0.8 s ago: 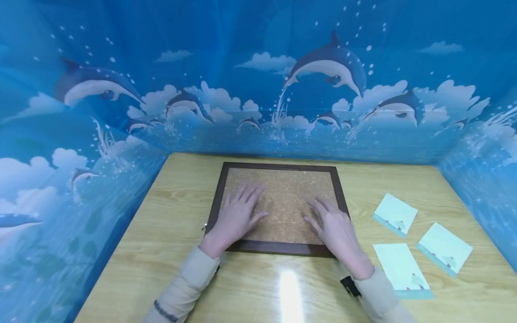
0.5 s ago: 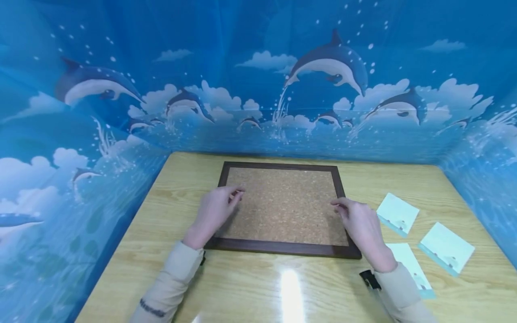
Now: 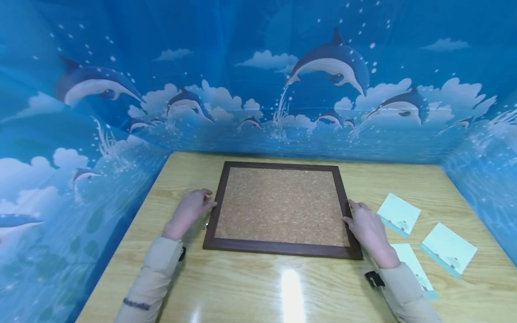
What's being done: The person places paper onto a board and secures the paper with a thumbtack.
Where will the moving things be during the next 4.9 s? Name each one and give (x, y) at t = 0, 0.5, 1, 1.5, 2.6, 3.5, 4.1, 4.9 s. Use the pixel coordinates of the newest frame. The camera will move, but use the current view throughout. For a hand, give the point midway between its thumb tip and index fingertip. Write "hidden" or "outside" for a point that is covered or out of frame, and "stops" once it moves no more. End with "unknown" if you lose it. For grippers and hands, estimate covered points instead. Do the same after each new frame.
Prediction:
cork board with dark frame: (281, 206) (281, 207) (285, 209) (293, 215) (298, 231) stops
left hand: (212, 198) (216, 201) (220, 206) (225, 212) (227, 228) stops
right hand: (346, 209) (345, 211) (348, 213) (358, 220) (369, 238) (399, 252) (400, 258) (422, 234)

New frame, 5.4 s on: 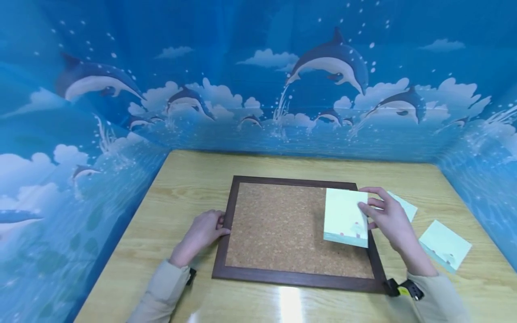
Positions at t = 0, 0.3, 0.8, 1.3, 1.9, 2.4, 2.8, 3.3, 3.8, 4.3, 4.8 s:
pale green illustrated note paper: (346, 217) (301, 213) (260, 210) (253, 213) (253, 214) (252, 215) stops
left hand: (226, 223) (227, 224) (227, 218) (249, 224) unknown
right hand: (359, 197) (314, 194) (274, 195) (265, 200) (267, 197) (252, 221) (251, 225) (251, 225) unknown

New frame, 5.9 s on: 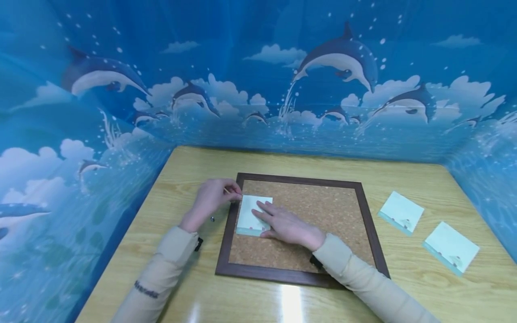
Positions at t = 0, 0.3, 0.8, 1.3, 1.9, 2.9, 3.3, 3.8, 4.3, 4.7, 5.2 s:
small metal thumbtack: (241, 196) (252, 191) (257, 195) stops
left hand: (240, 196) (252, 190) (255, 194) (256, 196) (257, 196) (257, 196) (256, 196) (256, 197) (255, 195) (256, 208) (258, 219)

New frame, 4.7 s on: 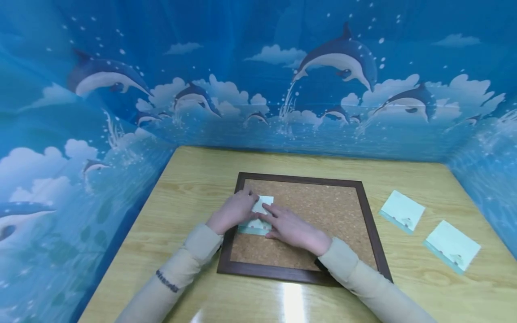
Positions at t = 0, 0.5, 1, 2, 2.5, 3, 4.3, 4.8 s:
pale green illustrated note paper: (402, 212) (402, 212) (402, 212) (403, 213) (404, 213) (409, 203) (340, 194) (311, 205)
left hand: (257, 208) (259, 218) (259, 219) (260, 219) (259, 219) (259, 219) (260, 218) (272, 207)
right hand: (260, 225) (305, 207) (405, 193) unknown

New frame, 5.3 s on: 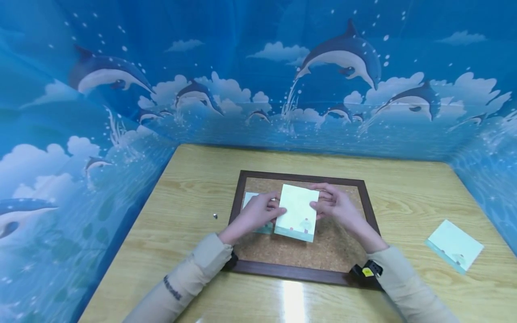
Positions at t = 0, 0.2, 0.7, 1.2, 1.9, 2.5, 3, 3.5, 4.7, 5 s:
left hand: (284, 210) (281, 214) (284, 212) (282, 204) (284, 204) (284, 216) (285, 231) (286, 230) (216, 216) (217, 217)
right hand: (310, 195) (309, 200) (312, 198) (304, 207) (295, 222) stops

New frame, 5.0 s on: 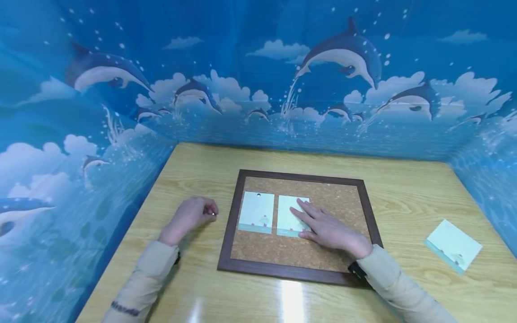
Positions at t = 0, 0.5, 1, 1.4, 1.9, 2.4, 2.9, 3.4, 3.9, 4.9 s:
small metal thumbtack: (213, 214) (219, 205) (236, 199) (253, 191) (284, 186) (295, 194) (295, 198) stops
left hand: (215, 217) (219, 206) (234, 199) (252, 194) (283, 187) (295, 193) (294, 199) (291, 199) (289, 198) (295, 198)

